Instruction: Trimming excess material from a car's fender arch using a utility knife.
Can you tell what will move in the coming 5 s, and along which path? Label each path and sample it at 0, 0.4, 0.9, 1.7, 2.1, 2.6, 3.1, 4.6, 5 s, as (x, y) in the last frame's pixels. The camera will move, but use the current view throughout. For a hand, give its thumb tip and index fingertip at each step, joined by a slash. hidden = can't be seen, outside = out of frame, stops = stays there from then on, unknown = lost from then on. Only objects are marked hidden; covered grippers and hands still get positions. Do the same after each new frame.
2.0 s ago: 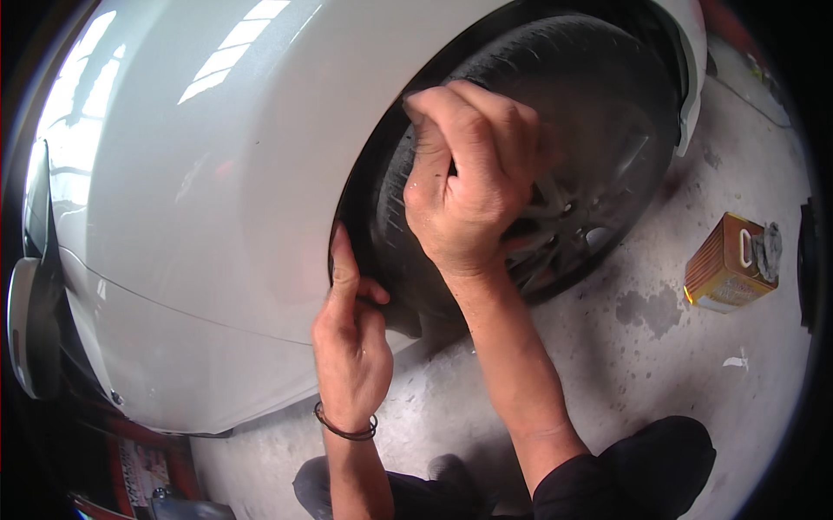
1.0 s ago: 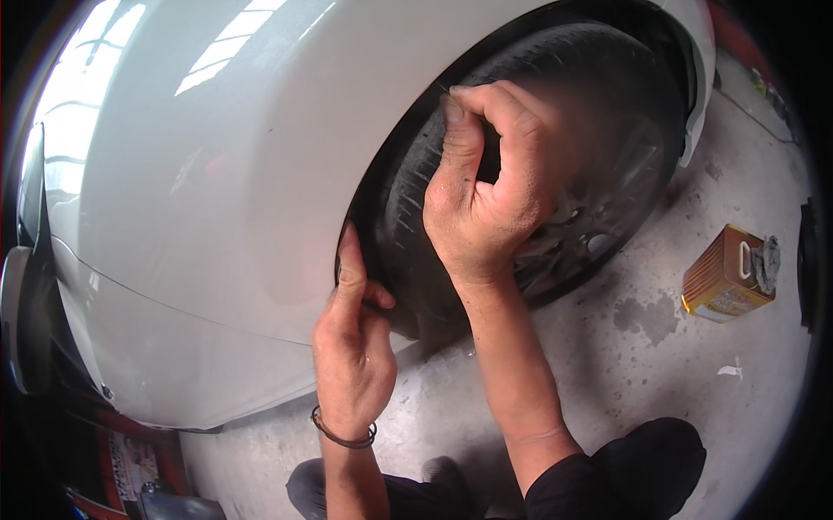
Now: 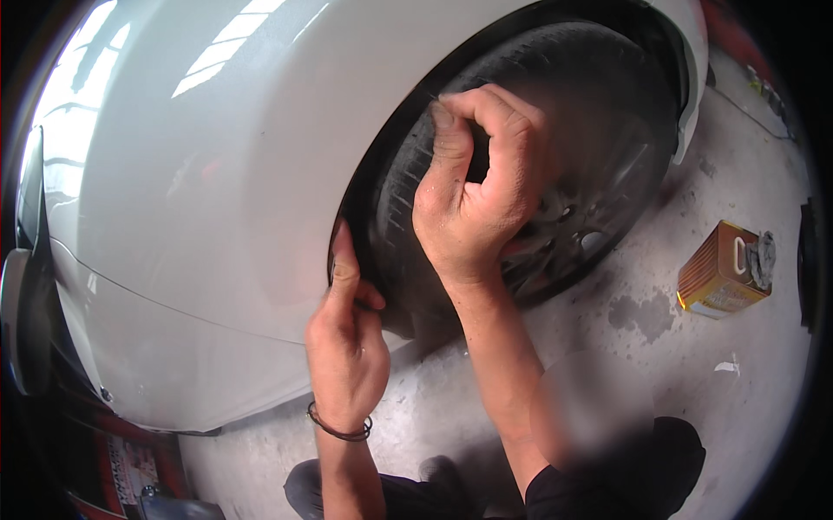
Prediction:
blue utility knife: (433, 97) (426, 95) (414, 107) (409, 114) (407, 117) (405, 115) (404, 113) (385, 141) (379, 141)
right hand: (442, 103)/(445, 101) (429, 98)/(429, 99) (419, 113)/(420, 112) (403, 148)/(386, 147) (407, 121)/(415, 118) (398, 123)/(400, 123) (423, 116)/(423, 118) (401, 144)/(391, 149) (401, 151)/(386, 155)

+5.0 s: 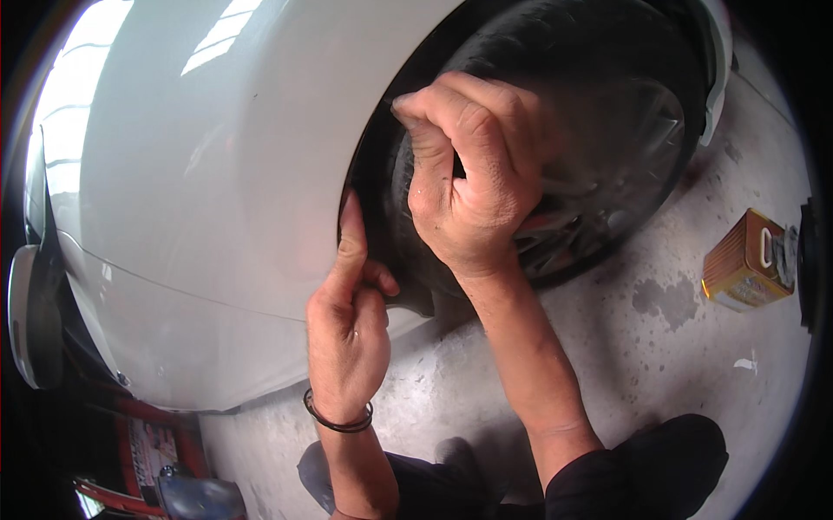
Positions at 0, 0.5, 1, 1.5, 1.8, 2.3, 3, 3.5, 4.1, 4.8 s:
blue utility knife: (389, 103) (390, 100) (462, 126) (523, 154) (431, 175) (421, 243) (425, 291) (346, 252) (342, 251) (448, 260)
left hand: (363, 304)/(351, 200) (364, 299)/(344, 197) (363, 297)/(343, 200) (369, 298)/(350, 202) (360, 292)/(346, 201) (364, 280)/(358, 189) (381, 279)/(346, 202) (415, 255)/(398, 231) (426, 261)/(403, 227) (392, 267)/(348, 193)
right hand: (414, 113)/(397, 117) (403, 108)/(398, 112) (398, 138)/(376, 145) (381, 187)/(362, 182) (422, 190)/(429, 180) (416, 151)/(416, 145) (443, 199)/(431, 189) (393, 155)/(380, 161) (379, 145)/(372, 148) (463, 180)/(464, 176)

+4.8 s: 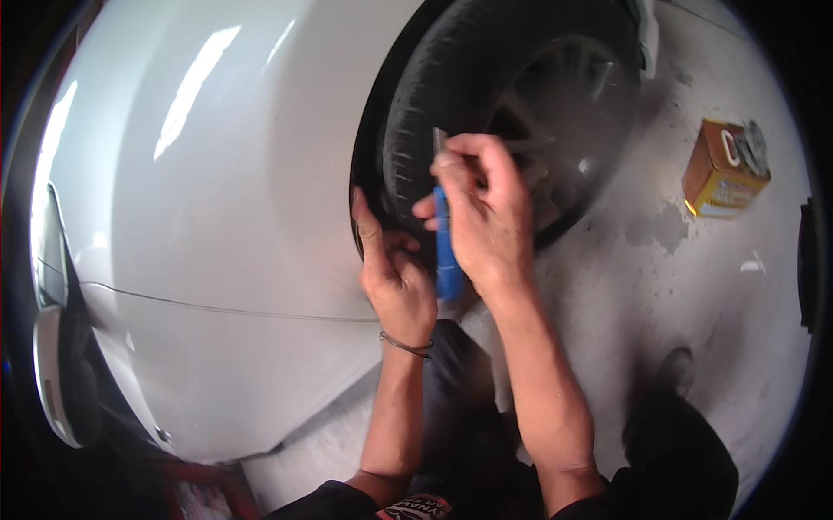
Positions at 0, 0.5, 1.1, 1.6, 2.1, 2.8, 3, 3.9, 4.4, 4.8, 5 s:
blue utility knife: (444, 224) (426, 232) (433, 218) (436, 212) (439, 206) hidden hidden hidden hidden (443, 221) (442, 218)
left hand: (400, 250)/(348, 193) (398, 311)/(353, 244) (382, 300)/(363, 231) (390, 289)/(365, 225) (389, 289)/(364, 225) (380, 296)/(365, 229) (387, 299)/(365, 232) (394, 304)/(363, 235) (399, 311)/(371, 253) (428, 304)/(417, 283) (431, 302)/(389, 281)
right hand: (439, 156)/(440, 154) (403, 223)/(399, 206) (394, 194)/(387, 187) (390, 176)/(380, 175) (399, 182)/(387, 180) (395, 198)/(374, 199) (395, 223)/(378, 224) (390, 200)/(370, 202) (396, 222)/(376, 227) (401, 200)/(396, 195) (401, 203)/(395, 199)

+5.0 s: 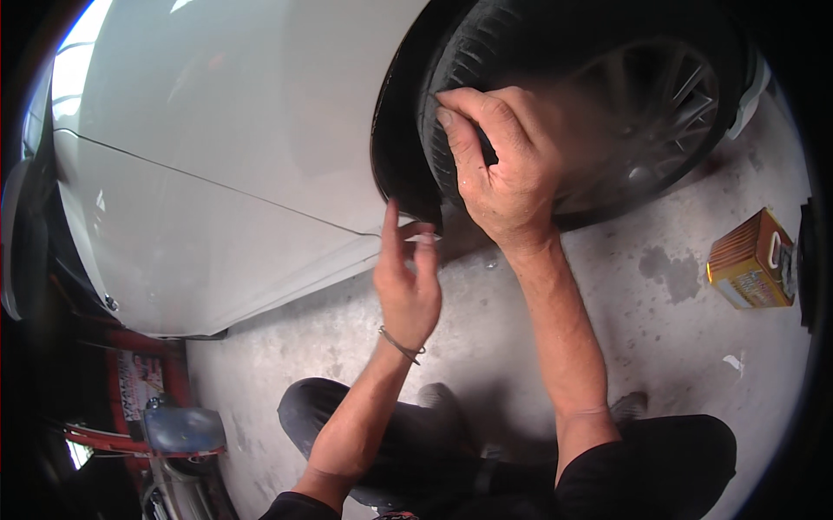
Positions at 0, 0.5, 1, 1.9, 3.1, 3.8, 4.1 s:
blue utility knife: (487, 148) (399, 104) (392, 117) (394, 120) hidden hidden hidden
left hand: (427, 237)/(390, 198) (440, 236)/(370, 180) (440, 239)/(373, 181) (428, 243)/(374, 179) (579, 491)/(601, 457) (478, 514)/outside outside
right hand: (444, 113)/(440, 103) (423, 118)/(407, 112) (411, 129)/(397, 123) (419, 133)/(400, 127) (424, 209)/(403, 208) (453, 293)/(444, 291) (479, 278)/(470, 278)

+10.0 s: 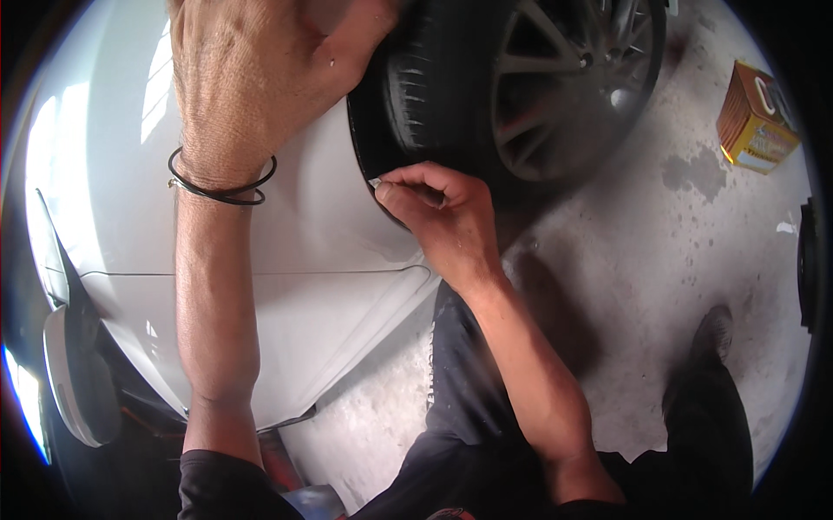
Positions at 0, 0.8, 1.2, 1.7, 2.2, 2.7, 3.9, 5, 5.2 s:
blue utility knife: (376, 183) (381, 185) (377, 185) (438, 258) (432, 252) (441, 269) (474, 252) (459, 231) (435, 242)
left hand: outside outside outside outside outside outside (302, 312)/(362, 318) (612, 386)/(614, 371) (602, 382)/(606, 368)
right hand: (386, 189)/(380, 186) (389, 192)/(386, 188) (387, 191)/(384, 187) (399, 202)/(403, 208) (383, 196)/(384, 197) (390, 199)/(396, 205) (447, 213)/(445, 219) (403, 178)/(405, 189) (387, 188)/(388, 195)

